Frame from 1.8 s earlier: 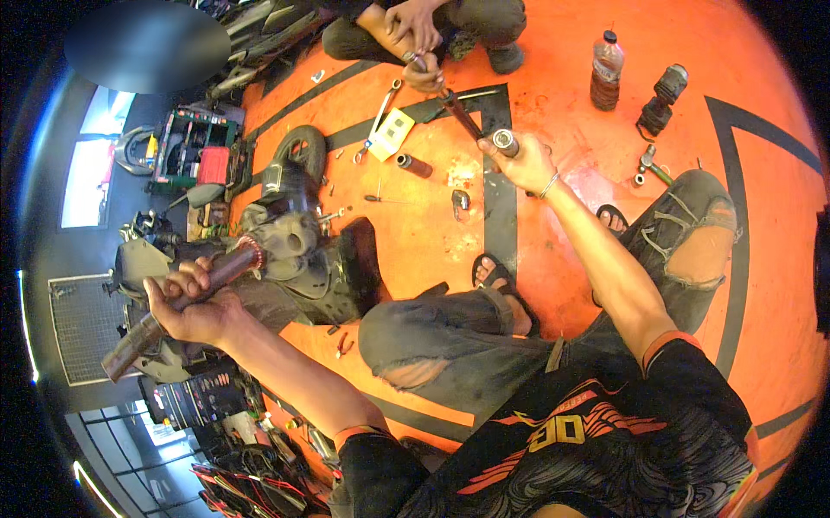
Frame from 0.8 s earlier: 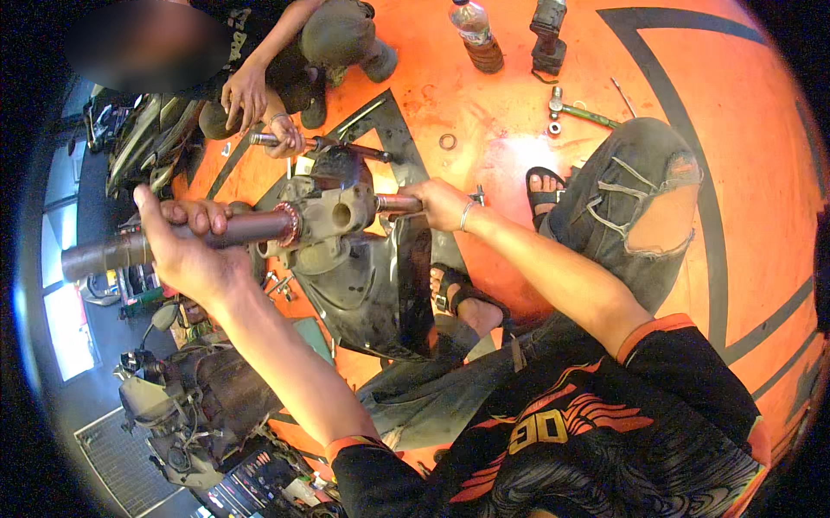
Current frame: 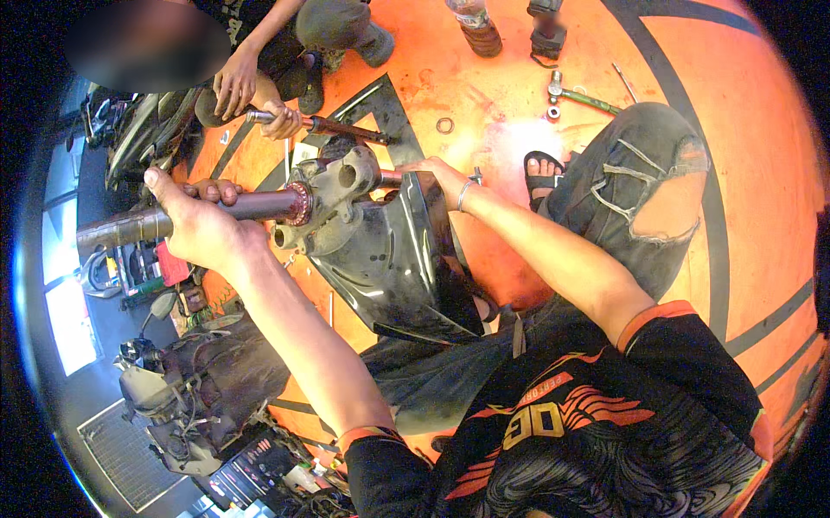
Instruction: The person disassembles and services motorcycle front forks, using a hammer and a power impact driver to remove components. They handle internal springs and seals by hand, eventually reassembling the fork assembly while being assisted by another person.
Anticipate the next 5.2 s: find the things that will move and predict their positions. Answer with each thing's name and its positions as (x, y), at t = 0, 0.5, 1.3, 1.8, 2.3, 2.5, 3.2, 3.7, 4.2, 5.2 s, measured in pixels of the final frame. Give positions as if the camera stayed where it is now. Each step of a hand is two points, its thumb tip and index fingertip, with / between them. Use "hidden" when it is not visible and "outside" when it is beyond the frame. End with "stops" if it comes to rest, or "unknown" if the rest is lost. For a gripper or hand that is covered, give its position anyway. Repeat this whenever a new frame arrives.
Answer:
steering stem with triple clamp and black fender: (322, 202) (326, 210) (322, 221) (281, 211) (240, 241) (250, 245) (278, 272) (288, 271) (289, 266) (297, 268)
front fork leg: (392, 179) (402, 172) (407, 182) (334, 164) (272, 216) (262, 209) (274, 228) (283, 240) (289, 240) (296, 242)
green-handled ball-peen hammer: (578, 97) (578, 97) (578, 97) (591, 92) (588, 93) (531, 57) (349, 140) (303, 74) (366, 138) (302, 102)
left hand: (153, 169)/(187, 187) (184, 196)/(210, 211) (180, 220)/(202, 244) (182, 245)/(205, 240) (182, 200)/(197, 229) (180, 188)/(198, 219) (185, 182)/(210, 195) (193, 184)/(214, 200) (187, 190)/(177, 163) (187, 184)/(209, 190)
right hand: (407, 200)/(400, 185) (412, 192)/(400, 177) (496, 160)/(472, 117) (613, 96)/(609, 81) (610, 98)/(616, 94) (563, 63)/(581, 62) (404, 112)/(419, 94) (426, 104)/(452, 87) (432, 120)/(441, 95) (391, 102)/(418, 79)

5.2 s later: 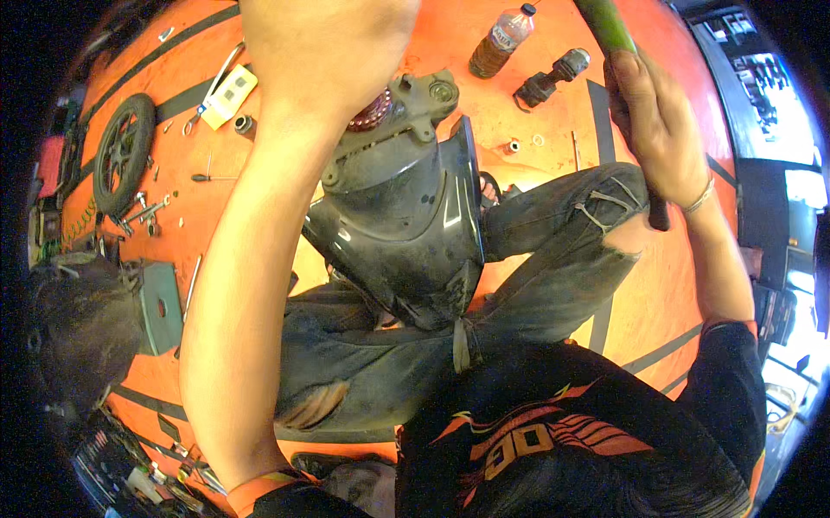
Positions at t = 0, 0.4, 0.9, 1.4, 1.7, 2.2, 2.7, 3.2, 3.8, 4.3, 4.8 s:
steering stem with triple clamp and black fender: (389, 127) (408, 127) (404, 115) (413, 99) (350, 136) (270, 247) (221, 348) (189, 334) (185, 307) (202, 306) (209, 293)
front fork leg: (442, 92) (463, 96) (459, 91) (475, 77) (436, 112) (362, 185) (268, 258) (209, 249) (211, 221) (240, 223) (259, 203)
green-handled ball-peen hammer: (606, 28) (529, 71) (611, 32) (520, 152) (503, 175) stops
left hand: outside outside outside outside/(336, 18) (196, 60)/(202, 109) (101, 281)/(141, 301) (130, 435)/(164, 438) (141, 441)/(163, 438) (124, 419)/(144, 420) (117, 394)/(145, 399) (115, 396)/(140, 397)
right hand: (602, 75)/(588, 71) (572, 99)/(572, 92) (627, 77)/(623, 81) (555, 171)/(565, 173) (542, 174)/(551, 177) (531, 90)/(533, 88) (412, 143)/(408, 136) (343, 170)/(345, 163) (198, 163)/(174, 154) (310, 157)/(301, 156) (322, 168)/(320, 162)

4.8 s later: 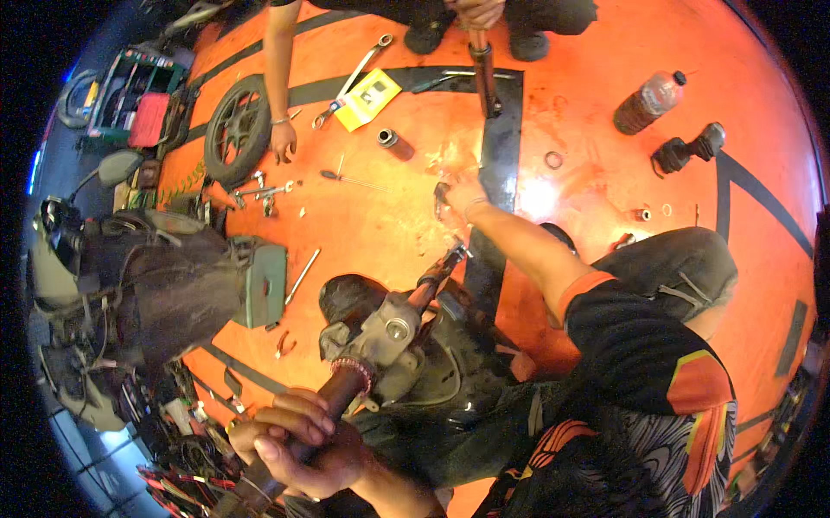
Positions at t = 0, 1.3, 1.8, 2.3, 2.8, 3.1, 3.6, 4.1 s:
steering stem with triple clamp and black fender: (367, 360) (350, 429) (355, 398) (358, 386) (354, 392) (352, 395) (354, 399) (362, 393)
front fork leg: (429, 284) (397, 395) (406, 350) (410, 334) (408, 346) (405, 349) (403, 357) (417, 352)
left hand: (251, 440)/(275, 438) (278, 429)/(285, 430) (248, 422)/(267, 428) (240, 427)/(262, 429) (248, 421)/(268, 429) (249, 417)/(268, 424) (254, 418)/(268, 422) (284, 417)/(263, 407)
right hand: (453, 198)/(451, 191) (424, 142)/(402, 150) (476, 195)/(457, 186) (536, 210)/(541, 197) (538, 214)/(541, 206) stops

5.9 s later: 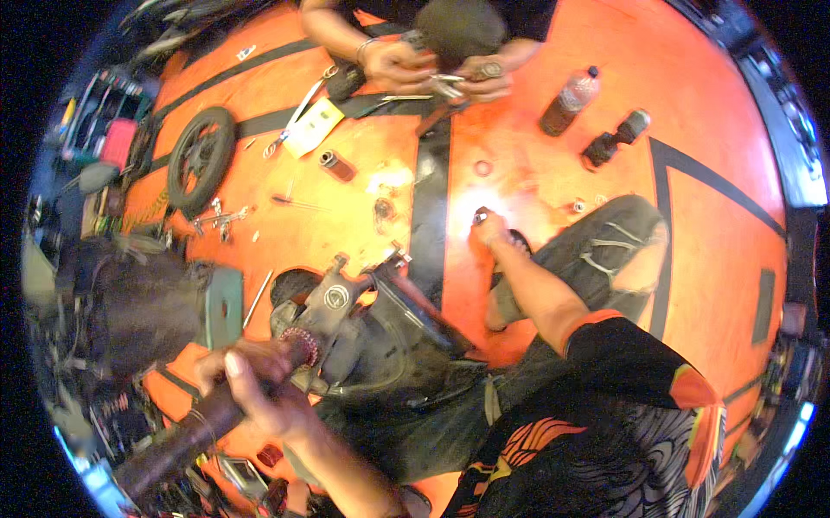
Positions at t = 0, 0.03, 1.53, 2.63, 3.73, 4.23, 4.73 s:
steering stem with triple clamp and black fender: (315, 334) (320, 328) (289, 358) (299, 336) (306, 321) stops
cordless impact driver: (616, 140) (616, 140) (617, 138) (564, 173) stops
small chrome socket: (481, 216) (490, 211) (492, 216) (492, 216) (492, 216) (492, 216) (497, 179)
left hand: (228, 348)/(240, 356) (224, 352)/(238, 359) (179, 394)/(171, 364) (183, 371)/(199, 368) (190, 357)/(207, 350) (186, 360)/(198, 350) (185, 347)/(195, 346)
right hand: (488, 213)/(488, 208) (484, 214)/(484, 210) (626, 125)/(637, 133) (559, 170)/(569, 160) (566, 177)/(574, 171) (507, 219)/(515, 203) (505, 175)/(499, 176)

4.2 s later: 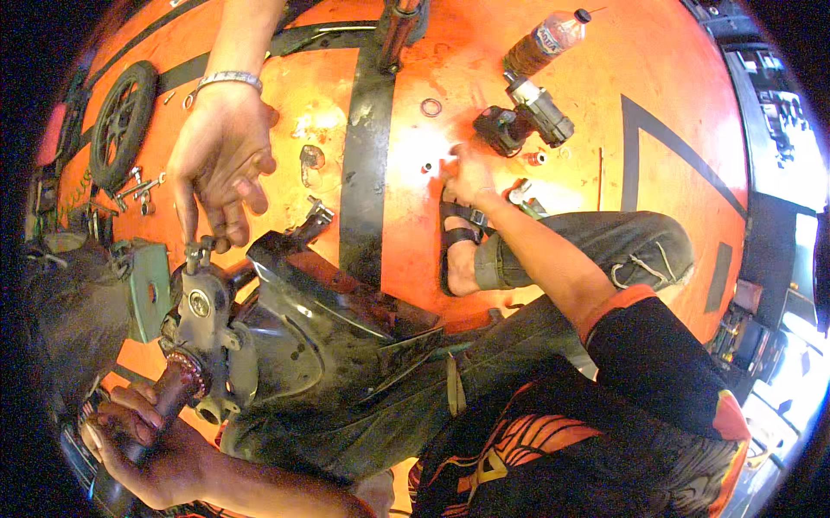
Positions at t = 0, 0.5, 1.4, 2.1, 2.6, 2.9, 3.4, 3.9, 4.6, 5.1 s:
steering stem with triple clamp and black fender: (197, 350) (194, 350) (180, 355) (172, 364) (157, 378) (166, 382) (174, 412) (186, 386) (183, 409) (168, 417)
front fork leg: (249, 269) (249, 266) (220, 279) (204, 285) (180, 316) (191, 320) (188, 378) (203, 360) (192, 391) (178, 392)
cordless impact driver: (524, 120) (524, 120) (524, 120) (524, 120) (524, 120) (524, 120) (511, 127) (478, 104) (288, 207) (258, 214)
small chrome socket: (427, 167) (434, 126) (508, 59) (503, 73) (497, 63) (507, 73) (487, 78) (408, 30) (263, 190) (260, 212)
left hand: (100, 434)/(105, 419) (92, 428)/(99, 421) (91, 428)/(106, 428) (88, 419)/(108, 424) (84, 391)/(101, 403) (85, 392)/(99, 398) (96, 406)/(105, 402) (103, 367)/(122, 378) (110, 386)/(131, 392) (119, 425)/(141, 423)
right hand: (444, 170)/(453, 152) (444, 120)/(436, 121) (500, 61)/(498, 57) (498, 75)/(497, 71) (492, 70)/(490, 57) (495, 142)/(505, 142) (494, 113)/(508, 113) (465, 94)/(471, 74) (345, 183)/(316, 152) (331, 201)/(307, 187)

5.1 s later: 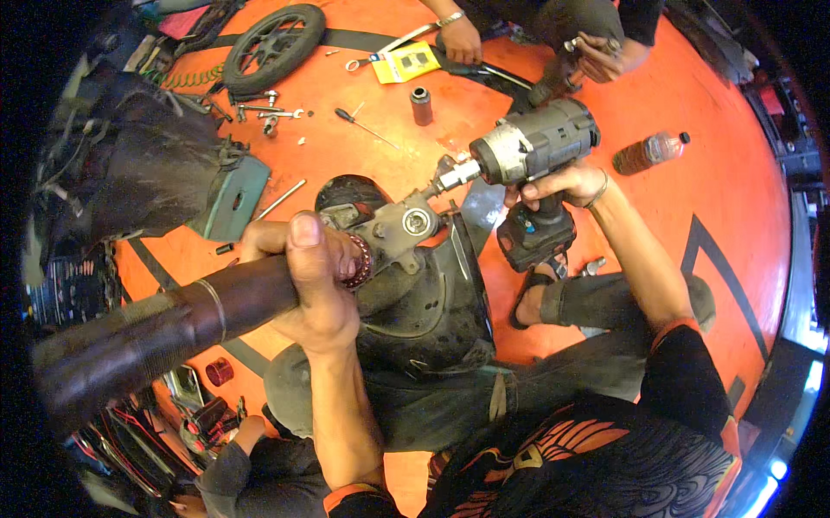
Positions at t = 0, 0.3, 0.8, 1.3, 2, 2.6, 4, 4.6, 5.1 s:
steering stem with triple clamp and black fender: (376, 249) (397, 243) (421, 240) (420, 240) (427, 240) (428, 239) (421, 246) (423, 253) (440, 257)
front fork leg: (428, 229) (445, 223) (479, 216) (480, 213) (485, 213) (485, 214) (482, 220) (483, 226) (495, 228)
cordless impact driver: (538, 168) (545, 174) (555, 184) (553, 178) (554, 181) (553, 190) (556, 196) (546, 196) (562, 199)
small chrome socket: (455, 177) (462, 169) (449, 181) (443, 184) (445, 188) (447, 187) (448, 188) (437, 193) (456, 197)
left hand: (302, 221)/(302, 247) (327, 228)/(324, 232) (301, 254)/(327, 236) (283, 257)/(325, 241) (317, 278)/(336, 250) (322, 289)/(346, 247) (310, 265)/(335, 256) (337, 280)/(335, 273) (370, 284)/(355, 275)
right hand: (527, 194)/(507, 179) (534, 189)/(520, 188) (525, 200)/(515, 196) (524, 204)/(513, 195) (524, 211)/(514, 196) (529, 219)/(516, 205) (521, 210)/(517, 191) (517, 212)/(503, 183) (534, 217)/(519, 191)

